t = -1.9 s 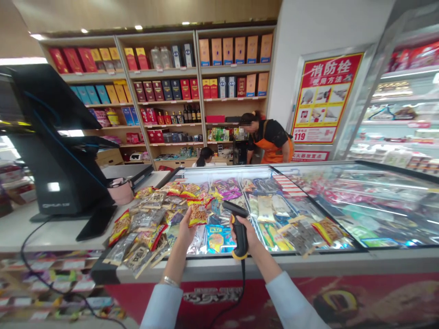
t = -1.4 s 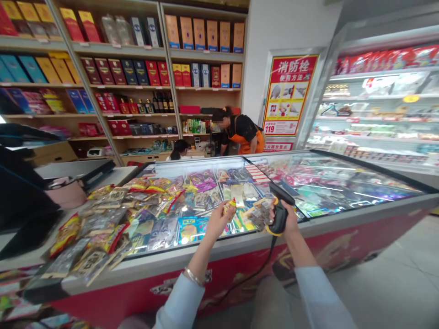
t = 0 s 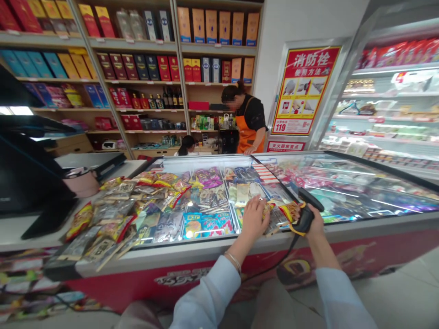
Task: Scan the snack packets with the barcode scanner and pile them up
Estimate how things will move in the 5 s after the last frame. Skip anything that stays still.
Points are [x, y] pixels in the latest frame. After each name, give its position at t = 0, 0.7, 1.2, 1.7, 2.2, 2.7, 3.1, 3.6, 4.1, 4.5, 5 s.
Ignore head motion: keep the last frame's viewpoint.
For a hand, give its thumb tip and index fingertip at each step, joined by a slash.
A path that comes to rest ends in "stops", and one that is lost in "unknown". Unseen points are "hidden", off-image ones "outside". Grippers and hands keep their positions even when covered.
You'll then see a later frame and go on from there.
black and yellow barcode scanner: [306, 213] [221, 203] [193, 216] [193, 217] [195, 214] [193, 219] [192, 221] [192, 220] [192, 221] [192, 219] [233, 202]
small clear packet of dark snacks: hidden hidden [150, 206] [152, 206] [156, 199] [148, 195] [149, 194] [150, 194] [146, 193] [146, 192] [172, 189]
left hand: [268, 213]/[266, 201] [164, 203]/[163, 195] [161, 207]/[156, 203] [164, 204]/[161, 201] [158, 208]/[161, 203] [149, 209]/[151, 202] [150, 209]/[152, 202] [150, 209]/[152, 201] [146, 209]/[148, 202] [147, 208]/[148, 201] [169, 202]/[171, 194]
right hand: [308, 205]/[302, 206] [221, 193]/[218, 196] [190, 204]/[188, 210] [190, 205]/[188, 210] [193, 204]/[191, 208] [188, 210]/[187, 215] [185, 213]/[186, 218] [185, 214]/[185, 218] [186, 214]/[186, 219] [187, 212]/[187, 216] [233, 191]/[227, 194]

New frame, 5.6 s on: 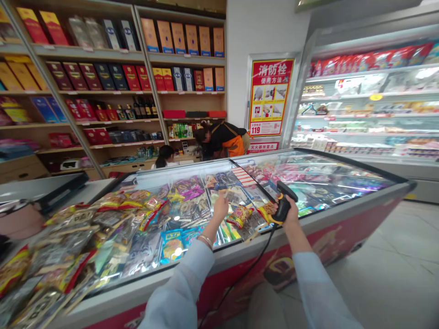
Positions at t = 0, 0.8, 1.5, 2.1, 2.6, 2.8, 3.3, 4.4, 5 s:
black and yellow barcode scanner: [283, 204] [283, 206] [235, 190] [160, 229] [161, 234] [160, 235] [162, 234] [154, 243] [156, 241]
small clear packet of dark snacks: hidden hidden hidden [121, 231] [126, 229] [129, 228] [130, 230] [121, 229] [121, 230]
left hand: [225, 199]/[225, 193] [231, 203]/[229, 198] [124, 195]/[122, 193] [114, 239]/[123, 228] [128, 236]/[123, 231] [130, 237]/[122, 231] [131, 236]/[126, 231] [124, 237]/[115, 229] [124, 237]/[115, 228]
right hand: [286, 195]/[279, 196] [287, 198]/[281, 200] [237, 182]/[232, 183] [159, 217]/[157, 223] [158, 221]/[157, 227] [157, 221]/[155, 229] [161, 221]/[158, 227] [148, 231]/[147, 239] [150, 229]/[148, 237]

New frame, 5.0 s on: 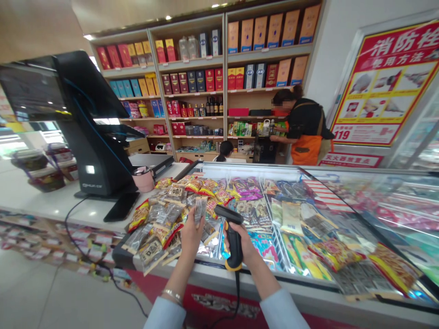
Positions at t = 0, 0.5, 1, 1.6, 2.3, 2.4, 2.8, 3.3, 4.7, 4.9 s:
black and yellow barcode scanner: [233, 237] [235, 234] [298, 238] outside outside outside outside [401, 248] [235, 224] [235, 224]
small clear packet of dark snacks: [200, 210] [200, 209] [219, 204] [318, 213] [318, 217] [319, 217] [319, 217] hidden hidden hidden
small clear packet of dark snacks: hidden hidden hidden hidden hidden hidden hidden hidden [197, 215] [195, 204]
left hand: [202, 217]/[196, 207] [203, 216]/[197, 206] [228, 213]/[217, 200] [328, 224]/[315, 207] [325, 227]/[319, 219] [325, 227]/[319, 220] [323, 222]/[316, 216] [284, 207]/[283, 206] [209, 225]/[198, 215] [209, 223]/[200, 215]
right hand: [230, 222]/[225, 228] [234, 219]/[229, 224] [301, 223]/[291, 224] outside outside outside outside/[438, 272] [408, 239]/[389, 234] [232, 212]/[230, 218] [232, 212]/[229, 220]

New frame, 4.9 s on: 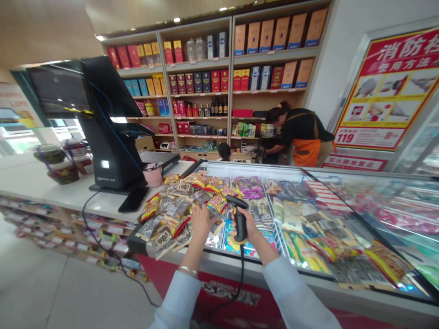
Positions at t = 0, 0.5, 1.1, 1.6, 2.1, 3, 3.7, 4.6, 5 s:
black and yellow barcode scanner: [239, 218] [239, 219] [241, 218] [240, 221] [240, 222] [264, 217] [429, 264] [435, 273] [438, 276]
small clear packet of dark snacks: [202, 199] [206, 201] [210, 202] [203, 198] [204, 199] [208, 196] [303, 205] [319, 218] hidden
left hand: [215, 218]/[206, 209] [211, 205]/[203, 194] [215, 204]/[212, 195] [208, 200]/[197, 190] [207, 201]/[201, 193] [212, 200]/[206, 192] [314, 214]/[303, 195] [324, 218]/[319, 212] [312, 214]/[305, 202]
right hand: [237, 207]/[234, 214] [238, 207]/[234, 213] [239, 205]/[235, 212] [237, 208]/[233, 215] [237, 209]/[234, 216] [265, 205]/[258, 208] outside/[418, 246] outside/[426, 259] outside/[432, 262]

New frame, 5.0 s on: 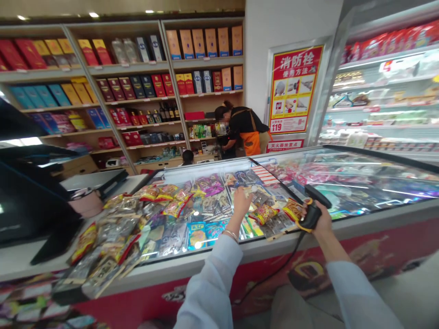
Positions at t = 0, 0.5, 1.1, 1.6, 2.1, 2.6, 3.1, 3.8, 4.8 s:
black and yellow barcode scanner: [312, 209] [263, 196] [201, 210] [199, 215] [200, 215] [198, 219] [198, 219] [199, 220] [314, 205]
small clear packet of dark snacks: hidden hidden hidden hidden [152, 206] [154, 196] [154, 197] [154, 197] [250, 190]
left hand: [250, 194]/[245, 186] [185, 191]/[179, 185] [150, 211]/[150, 203] [155, 209]/[153, 206] [157, 209]/[158, 208] [160, 202]/[153, 199] [160, 203]/[154, 199] [160, 203]/[154, 199] [255, 193]/[249, 190]
right hand: [315, 201]/[309, 202] [264, 189]/[259, 189] [201, 200]/[197, 203] [197, 203]/[194, 208] [197, 204]/[194, 212] [195, 207]/[192, 215] [195, 208]/[191, 214] [196, 208]/[192, 214] [319, 198]/[310, 197]

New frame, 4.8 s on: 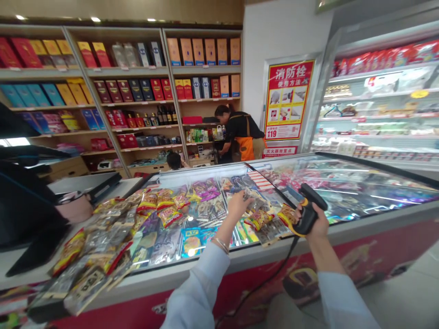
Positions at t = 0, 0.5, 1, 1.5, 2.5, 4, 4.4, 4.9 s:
black and yellow barcode scanner: [308, 211] [310, 210] [310, 211] [313, 212] [204, 205] [183, 223] stops
small clear packet of dark snacks: [246, 196] [257, 200] [257, 202] [257, 202] hidden hidden hidden hidden
left hand: [251, 199]/[245, 195] [255, 206]/[255, 196] [256, 206]/[255, 197] [248, 203]/[247, 194] [150, 219]/[152, 212] [143, 219]/[138, 216] stops
right hand: [312, 204]/[303, 204] [313, 203]/[308, 204] [312, 205]/[307, 205] [316, 206]/[309, 204] [203, 197]/[201, 201] [178, 212]/[175, 223] stops

